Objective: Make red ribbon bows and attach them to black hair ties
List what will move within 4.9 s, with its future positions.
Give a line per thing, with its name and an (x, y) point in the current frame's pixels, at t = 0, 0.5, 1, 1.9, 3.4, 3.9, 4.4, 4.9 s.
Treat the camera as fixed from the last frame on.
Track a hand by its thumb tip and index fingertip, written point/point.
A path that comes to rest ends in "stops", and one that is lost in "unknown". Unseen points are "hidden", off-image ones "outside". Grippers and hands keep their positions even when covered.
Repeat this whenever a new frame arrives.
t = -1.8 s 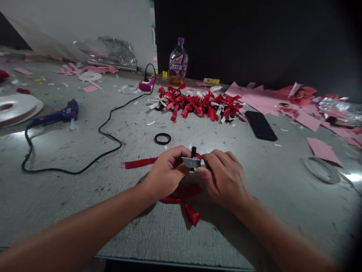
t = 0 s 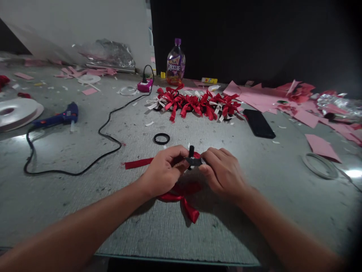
black hair tie: (191, 153) (188, 154) (192, 155) (196, 161) (192, 161) (190, 162) (187, 163) (181, 158)
red utility knife: (203, 162) (218, 150) (215, 172) (217, 176) (209, 183) (211, 181) (221, 175) (204, 164)
left hand: (189, 163)/(188, 166) (189, 156)/(184, 161) (194, 162)/(194, 163) (199, 162)/(195, 168) (196, 169)/(204, 147) (197, 164)/(201, 167) (197, 165)/(196, 166) (192, 159)/(191, 157)
right hand: (200, 165)/(202, 165) (215, 153)/(213, 155) (199, 166)/(197, 164) (204, 166)/(198, 162) (200, 173)/(194, 165) (201, 169)/(195, 165) (206, 164)/(201, 161) (199, 168)/(198, 161)

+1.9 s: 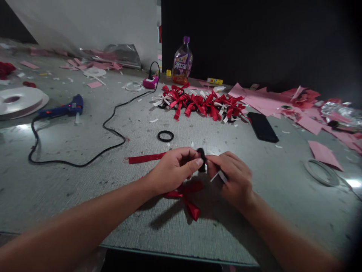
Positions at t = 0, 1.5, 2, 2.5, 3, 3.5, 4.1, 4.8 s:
black hair tie: (201, 159) (198, 159) (195, 160) (192, 161) (186, 155) (187, 157) (187, 159) (189, 160)
red utility knife: (222, 176) (213, 182) (215, 180) (226, 175) (209, 163) (209, 163) (208, 163) (210, 166)
left hand: (205, 160)/(200, 167) (202, 167)/(210, 147) (202, 163)/(206, 166) (203, 164)/(201, 164) (198, 157)/(197, 155) (202, 160)/(199, 160) (204, 161)/(200, 161) (200, 164)/(204, 163)
right hand: (209, 165)/(204, 161) (204, 172)/(199, 163) (205, 168)/(200, 164) (211, 163)/(207, 160) (204, 167)/(203, 160) (202, 168)/(201, 162) (204, 168)/(202, 165) (207, 171)/(205, 172)

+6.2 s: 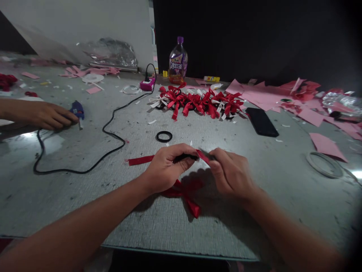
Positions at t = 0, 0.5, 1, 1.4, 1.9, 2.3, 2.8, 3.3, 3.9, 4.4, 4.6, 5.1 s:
black hair tie: (186, 157) (191, 160) (193, 162) (193, 161) (192, 161) (193, 162) (191, 160) (188, 163) (189, 166) (188, 166) (177, 149) (194, 159)
red utility knife: (212, 158) (218, 172) (218, 173) (222, 171) (222, 169) (223, 171) (224, 170) (222, 178) (219, 178) (222, 170) (234, 152) (211, 165)
left hand: (195, 160)/(200, 160) (195, 163)/(202, 159) (197, 166)/(203, 163) (198, 164)/(204, 163) (197, 163)/(203, 164) (197, 165)/(204, 166) (198, 164)/(204, 166) (203, 166)/(202, 171) (198, 168)/(201, 169) (196, 168)/(195, 170) (191, 151)/(192, 151) (196, 156)/(201, 145)
right hand: (211, 161)/(210, 164) (203, 167)/(200, 159) (201, 168)/(202, 163) (205, 167)/(204, 163) (206, 166)/(205, 165) (206, 168)/(205, 168) (209, 169)/(207, 169) (204, 169)/(202, 168) (202, 170)/(202, 171) (210, 165)/(214, 170) (221, 149)/(218, 146) (196, 163)/(198, 156)

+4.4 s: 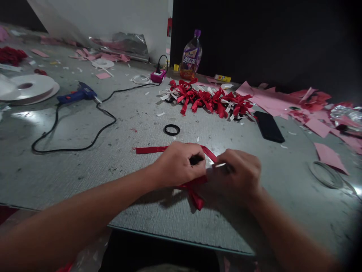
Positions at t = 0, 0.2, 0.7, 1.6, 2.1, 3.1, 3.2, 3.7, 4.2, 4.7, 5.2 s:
black hair tie: (196, 159) (188, 142) (203, 154) (212, 147) (208, 158) (193, 131) (196, 129) (228, 78) (215, 95) (217, 107) (209, 82)
red utility knife: (228, 168) (241, 152) (219, 161) (235, 154) (225, 169) (230, 144) (235, 144) (258, 148) stops
left hand: (205, 162)/(203, 164) (203, 145)/(202, 146) (206, 151)/(211, 141) (208, 149)/(198, 138) (218, 166)/(212, 164) (188, 130)/(197, 124) (190, 133)/(201, 121) (214, 74)/(221, 60) (221, 75)/(215, 88) (226, 14)/(212, 95) (225, 51)/(208, 83)
right hand: (218, 161)/(221, 167) (229, 147)/(227, 144) (205, 158)/(207, 151) (225, 149)/(230, 153) (221, 156)/(223, 162) (220, 140)/(227, 132) (220, 139)/(227, 129) (234, 74)/(226, 94) (219, 80)/(213, 65) (209, 94)/(215, 63) (214, 79)/(214, 55)

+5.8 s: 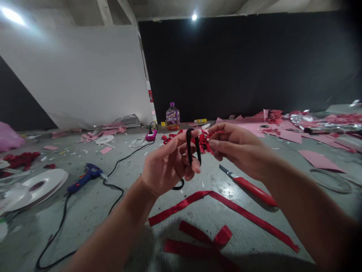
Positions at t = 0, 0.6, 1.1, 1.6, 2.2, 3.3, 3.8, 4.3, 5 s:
black hair tie: (193, 148) (200, 152) (202, 162) (186, 154) (190, 164) (155, 178) (160, 172) (177, 182) (200, 183)
red utility knife: (250, 187) (250, 187) (250, 187) (250, 187) (240, 177) (239, 171) (252, 175) stops
left hand: (180, 136)/(198, 134) (194, 149)/(201, 150) (206, 156)/(200, 162) (185, 150)/(183, 152) (189, 157)/(186, 168) (156, 176)/(159, 177) (159, 177)/(162, 176) (168, 188)/(176, 184) (98, 170)/(92, 166)
right hand: (209, 142)/(207, 134) (200, 151)/(198, 159) (202, 155)/(194, 156) unknown

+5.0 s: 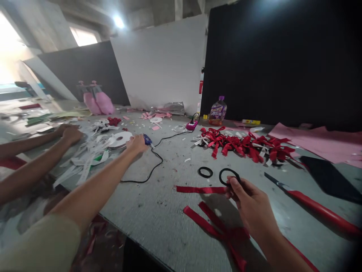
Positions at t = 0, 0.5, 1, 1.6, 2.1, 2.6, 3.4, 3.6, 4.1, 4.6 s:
black hair tie: (230, 178) (230, 176) (217, 180) (210, 185) (209, 187) (209, 187) (209, 187) (209, 187) (209, 188) (211, 185)
blue hot glue gun: (145, 140) (136, 128) (151, 150) (176, 184) (175, 189) (175, 189) (175, 188) (176, 189) (179, 187) hidden
left hand: (151, 139)/(148, 135) (139, 134)/(137, 130) unknown
right hand: (230, 179)/(226, 179) (235, 180)/(228, 180) (218, 182)/(215, 183) (209, 190)/(207, 192) (208, 192)/(205, 193) (208, 192)/(205, 193) (209, 192)/(206, 194) (208, 192)/(205, 194) (207, 193)/(206, 196) (211, 188)/(208, 191)

